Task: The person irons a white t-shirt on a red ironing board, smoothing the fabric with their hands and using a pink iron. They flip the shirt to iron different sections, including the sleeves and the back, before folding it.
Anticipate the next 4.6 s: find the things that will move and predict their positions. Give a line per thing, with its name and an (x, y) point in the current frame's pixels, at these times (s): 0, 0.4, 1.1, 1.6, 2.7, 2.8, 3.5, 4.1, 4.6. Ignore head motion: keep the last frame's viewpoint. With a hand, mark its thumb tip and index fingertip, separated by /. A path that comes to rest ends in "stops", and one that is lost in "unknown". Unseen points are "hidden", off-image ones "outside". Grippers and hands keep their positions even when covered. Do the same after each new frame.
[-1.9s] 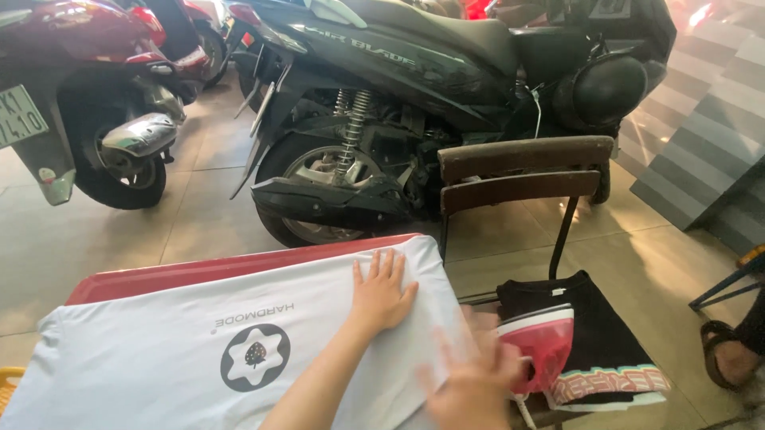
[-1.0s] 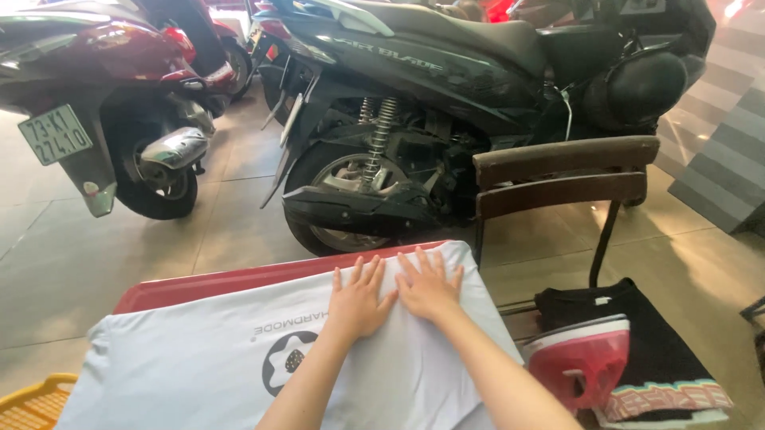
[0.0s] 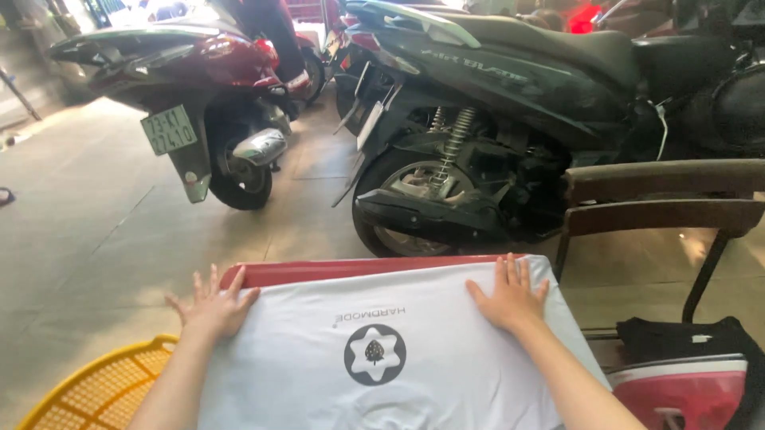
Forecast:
pink iron: (681, 397) (681, 397) (681, 403) (679, 400) (547, 412) (546, 418) (543, 408) outside (506, 360)
left hand: (258, 288)/(246, 266) (281, 342)/(268, 311) outside/(465, 385) outside/(441, 370) outside/(427, 355) outside/(428, 358) outside/(419, 378) outside/(403, 367) outside/(403, 370)
right hand: (465, 281)/(501, 258) (495, 359)/(498, 321) outside (689, 383)/(683, 389) (530, 367)/(524, 363) (530, 377)/(519, 362) (529, 369)/(524, 357) outside (493, 328)/(490, 320)

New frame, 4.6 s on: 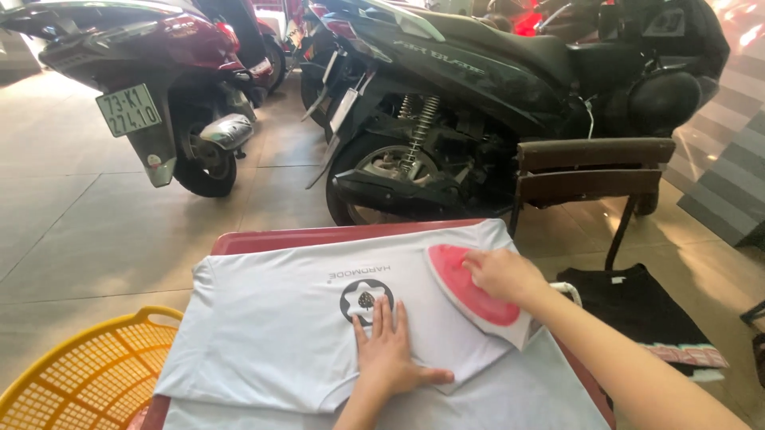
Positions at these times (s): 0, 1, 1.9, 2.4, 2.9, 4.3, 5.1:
pink iron: (478, 290) (482, 279) (498, 268) (476, 284) (489, 261) (527, 223) (532, 223)
left hand: (452, 380)/(397, 302) (451, 384)/(398, 305) (251, 325)/(226, 305) (253, 323)/(227, 302) (253, 319)/(226, 302) (483, 244)/(475, 229) (285, 240)/(267, 228)
right hand: (468, 264)/(465, 262) (471, 245)/(465, 239) (482, 235)/(481, 231) (464, 248)/(456, 245) (480, 233)/(478, 243) (522, 236)/(531, 239) (526, 232)/(532, 242)

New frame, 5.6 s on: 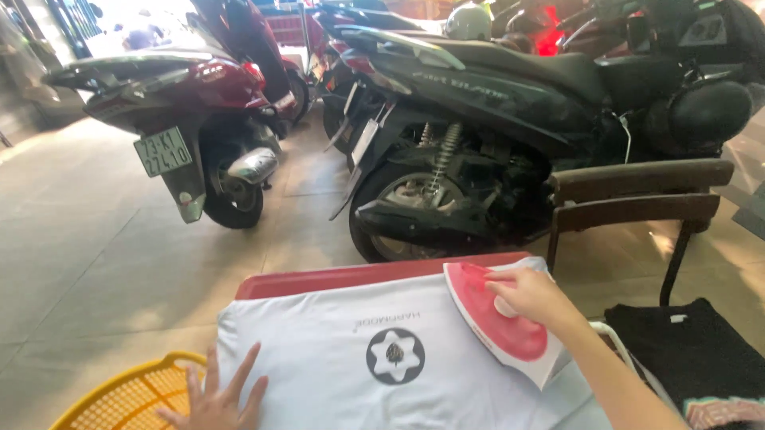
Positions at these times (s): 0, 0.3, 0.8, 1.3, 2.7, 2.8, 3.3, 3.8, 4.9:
pink iron: (502, 317) (483, 325) (477, 328) (444, 327) (420, 309) (394, 332) (377, 307) (322, 364) (295, 327)
left hand: (269, 376)/(255, 342) (273, 380)/(262, 351) (271, 378)/(257, 351) (266, 381)/(256, 352) (265, 379)/(257, 351) (264, 379)/(257, 351) (250, 378)/(254, 350) (242, 378)/(228, 351) (245, 382)/(233, 355)
right hand: (487, 284)/(484, 277) (465, 289)/(458, 288) (455, 295)/(452, 290) (437, 309)/(426, 308) (413, 290)/(402, 286) (376, 315)/(374, 310) (358, 280)/(362, 279) (296, 349)/(302, 349) (270, 311)/(276, 309)

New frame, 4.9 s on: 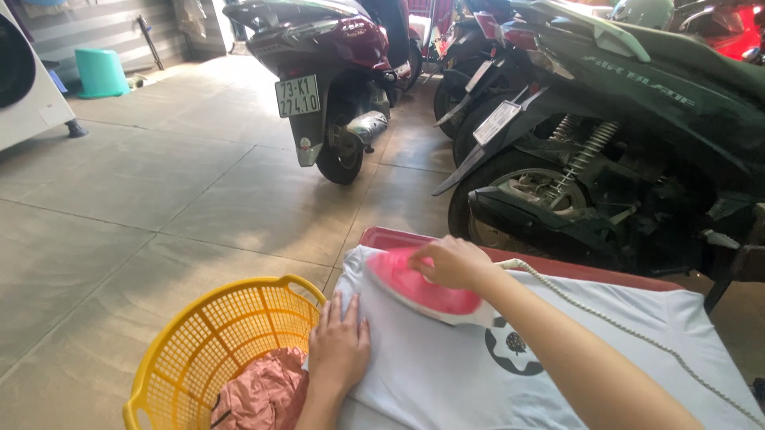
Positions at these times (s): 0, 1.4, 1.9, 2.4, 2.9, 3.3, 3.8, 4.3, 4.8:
pink iron: (428, 287) (437, 365) (432, 370) outside (493, 350) outside (656, 390) outside outside
left hand: (366, 322)/(356, 294) (335, 399)/(334, 376) (338, 396)/(335, 381) (334, 395)/(331, 382) (336, 394)/(333, 382) (337, 395)/(334, 383) (494, 422)/(488, 369) outside/(456, 364) outside/(462, 368)
right hand: (411, 264)/(410, 264) (414, 340)/(406, 340) (409, 340)/(407, 337) (470, 407)/(458, 405) (481, 310)/(488, 325) (540, 397)/(572, 410) (651, 345)/(685, 376) (626, 408)/(671, 428) outside

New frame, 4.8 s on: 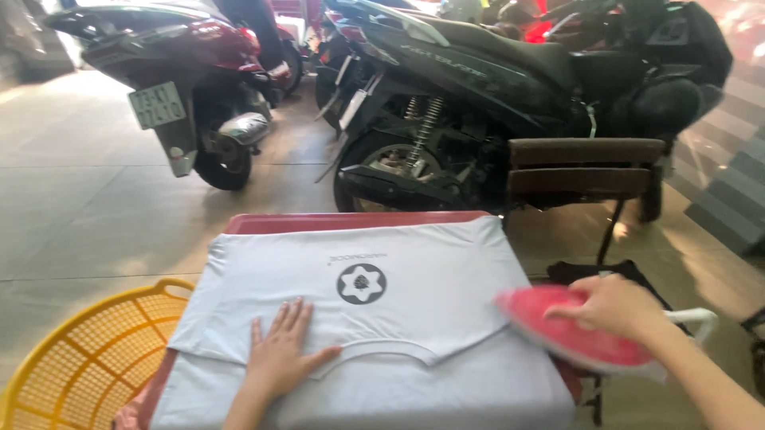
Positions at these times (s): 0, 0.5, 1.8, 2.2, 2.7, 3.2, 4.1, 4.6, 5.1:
white t-shirt: (359, 293) (359, 293) (362, 285) (362, 284) (360, 217) (361, 171) (359, 277) (360, 277) (370, 264)
pink iron: (574, 327) (582, 291) (589, 303) stops
left hand: (340, 348)/(309, 302) (341, 348)/(313, 305) (238, 242)/(250, 237) (218, 252)/(233, 241) (147, 141)/(175, 134) (157, 195)/(161, 184) (192, 300)/(168, 297) (177, 282)/(174, 283) (228, 215)/(226, 222)
right hand: (544, 311)/(569, 310) (582, 297)/(583, 296) (469, 224)/(463, 220) (483, 235)/(476, 232) (536, 136)/(522, 134) (554, 180)/(554, 182) (495, 265)/(501, 251) (498, 256)/(516, 253) (451, 243)/(461, 230)

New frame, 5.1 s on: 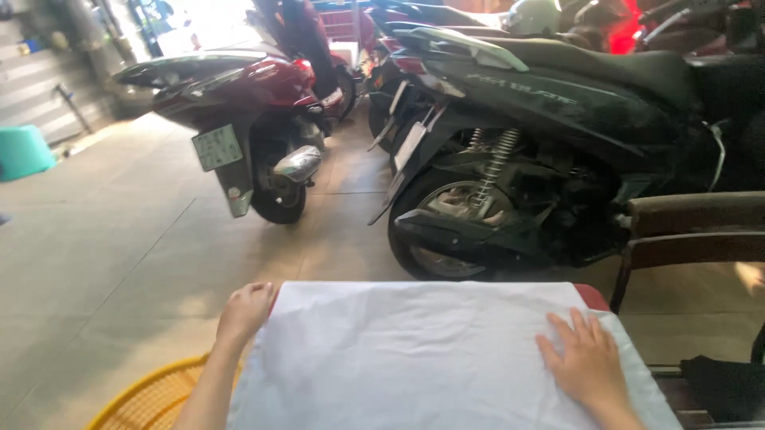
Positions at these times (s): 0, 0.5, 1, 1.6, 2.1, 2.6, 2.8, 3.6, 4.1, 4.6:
white t-shirt: (430, 358) (435, 334) (443, 358) outside outside outside (417, 422) (417, 410) (422, 392) (423, 410)
left hand: (268, 285)/(267, 289) (304, 273)/(286, 274) (348, 295)/(361, 251) outside outside outside (279, 424)/(278, 419) (291, 417)/(290, 415) (295, 367)/(293, 369) (293, 353)/(290, 359)
right hand: (539, 338)/(550, 315) (535, 333)/(545, 313) (535, 336)/(557, 304) (595, 365)/(583, 325) (504, 382)/(462, 355) (473, 412)/(480, 422) (484, 384)/(488, 366) (484, 325)/(488, 299) (508, 331)/(522, 308) (488, 412)/(486, 408)

